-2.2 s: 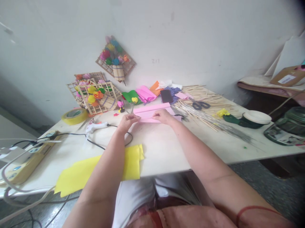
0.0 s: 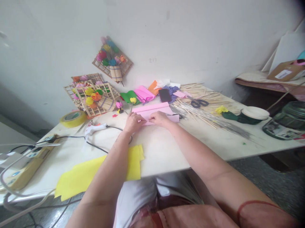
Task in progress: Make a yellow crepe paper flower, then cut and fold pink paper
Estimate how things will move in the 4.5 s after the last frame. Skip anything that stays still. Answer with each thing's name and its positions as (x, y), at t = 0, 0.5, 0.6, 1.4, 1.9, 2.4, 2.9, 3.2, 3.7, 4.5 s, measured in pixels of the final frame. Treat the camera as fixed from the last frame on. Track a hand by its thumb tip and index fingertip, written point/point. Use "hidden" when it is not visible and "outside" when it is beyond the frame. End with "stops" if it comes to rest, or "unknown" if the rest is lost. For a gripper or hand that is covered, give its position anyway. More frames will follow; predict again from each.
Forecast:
right hand: (149, 120)/(149, 121) (154, 118)/(156, 121) (154, 119)/(155, 121) (158, 119)/(156, 119) (157, 118)/(156, 118) (154, 119)/(155, 120) (154, 119)/(155, 120) stops

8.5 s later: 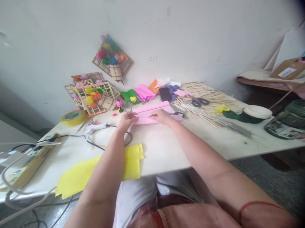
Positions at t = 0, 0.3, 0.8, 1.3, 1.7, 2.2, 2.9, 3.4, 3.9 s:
left hand: (139, 118)/(137, 116) (138, 118)/(138, 115) (141, 119)/(141, 117) (142, 121)/(143, 118) (143, 121)/(143, 119) (143, 120)/(144, 118) stops
right hand: (151, 118)/(149, 118) (155, 117)/(152, 117) (156, 118)/(153, 118) (157, 118)/(153, 119) (157, 118)/(153, 118) (157, 118)/(153, 118) (154, 121)/(153, 120) stops

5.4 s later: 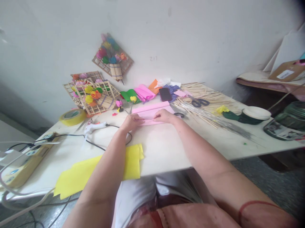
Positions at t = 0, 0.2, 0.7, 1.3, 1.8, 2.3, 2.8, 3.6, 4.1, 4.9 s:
right hand: (154, 121)/(153, 121) (154, 121)/(154, 121) (154, 120)/(154, 120) (154, 120)/(152, 119) (150, 120)/(151, 121) (150, 120)/(150, 120) (149, 119)/(149, 119) stops

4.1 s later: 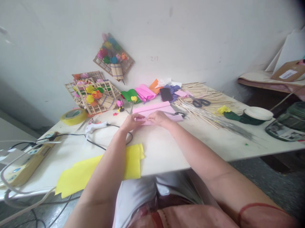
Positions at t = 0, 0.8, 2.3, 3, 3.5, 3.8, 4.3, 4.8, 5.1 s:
light pink crepe paper sheet: (151, 123) (150, 122) (148, 123) (146, 123) stops
left hand: (144, 122)/(144, 118) (142, 121)/(142, 118) (142, 122)/(141, 123) (141, 121)/(140, 122) (142, 121)/(141, 123) (141, 121)/(140, 122) (136, 113)/(139, 119) (141, 121)/(140, 122) (141, 119)/(140, 119)

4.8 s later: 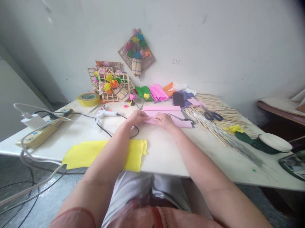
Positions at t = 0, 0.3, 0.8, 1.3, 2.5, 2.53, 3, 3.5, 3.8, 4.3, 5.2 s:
light pink crepe paper sheet: (153, 121) (154, 120) (154, 121) (154, 119) (155, 118) (155, 119) (157, 117) (157, 117) (157, 117) (160, 117) (160, 117)
left hand: (150, 118)/(148, 119) (151, 116)/(149, 117) (151, 118)/(150, 118) (151, 116)/(150, 115) (153, 117)/(152, 118) (153, 117)/(151, 118) (151, 116)/(150, 117) (151, 116)/(149, 117) (152, 117)/(152, 116) (154, 118)/(156, 121) (155, 118)/(156, 120)
right hand: (154, 119)/(153, 120) (154, 117)/(153, 118) (154, 118)/(152, 119) (155, 117)/(154, 118) (156, 118)/(155, 118) (156, 118)/(155, 118) (163, 118)/(162, 117) stops

